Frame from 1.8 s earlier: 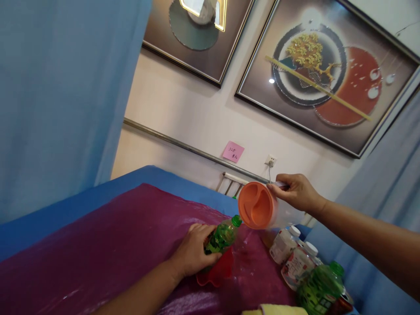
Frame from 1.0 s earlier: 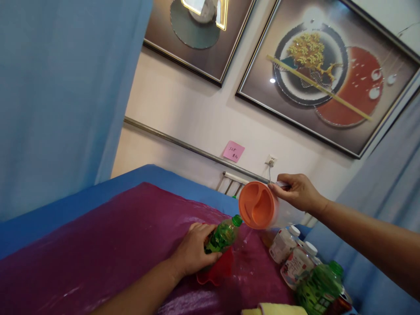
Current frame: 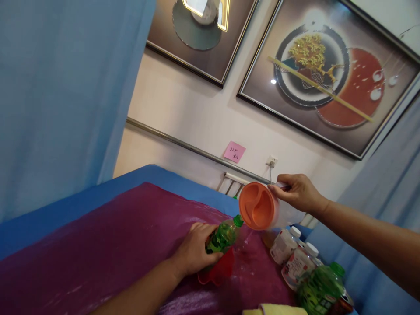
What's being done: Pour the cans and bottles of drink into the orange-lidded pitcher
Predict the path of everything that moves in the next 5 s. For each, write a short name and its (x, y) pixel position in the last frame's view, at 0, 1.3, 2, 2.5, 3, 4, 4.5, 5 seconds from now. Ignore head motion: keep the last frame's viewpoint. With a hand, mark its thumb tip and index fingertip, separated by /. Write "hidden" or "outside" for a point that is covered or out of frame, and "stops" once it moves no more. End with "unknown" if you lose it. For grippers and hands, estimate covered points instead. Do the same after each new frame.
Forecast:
clear pitcher with orange lid: (270, 206) (270, 205) (270, 205) (270, 206) (268, 206) (267, 205) (267, 207) (268, 219)
left hand: (218, 257)/(222, 234) (219, 258)/(222, 235) (219, 258)/(222, 234) (219, 258)/(222, 234) (219, 258)/(222, 233) (219, 258)/(222, 234) (218, 258)/(222, 233) (217, 248)/(218, 224)
right hand: (269, 187)/(286, 193) (269, 187)/(287, 193) (269, 187)/(287, 193) (270, 188)/(287, 194) (267, 190)/(284, 195) (263, 188)/(278, 191) (267, 188)/(282, 193) (290, 201)/(298, 219)

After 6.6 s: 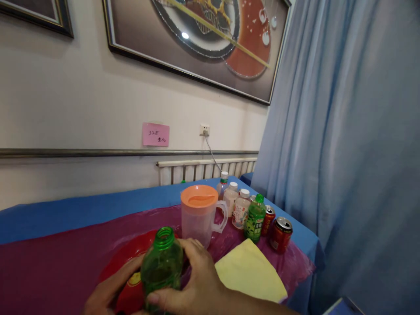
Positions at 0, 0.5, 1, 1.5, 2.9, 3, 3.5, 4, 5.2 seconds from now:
green plastic tea bottle: (162, 273) (282, 230) (271, 234) (272, 235) (262, 234) stops
right hand: outside/(163, 253) (277, 228)/(289, 218) (267, 229)/(279, 218) (270, 233)/(282, 220) (152, 227)/(175, 189) (156, 224)/(180, 191) (160, 221)/(183, 187) (164, 226)/(180, 193) (150, 250)/(147, 217)

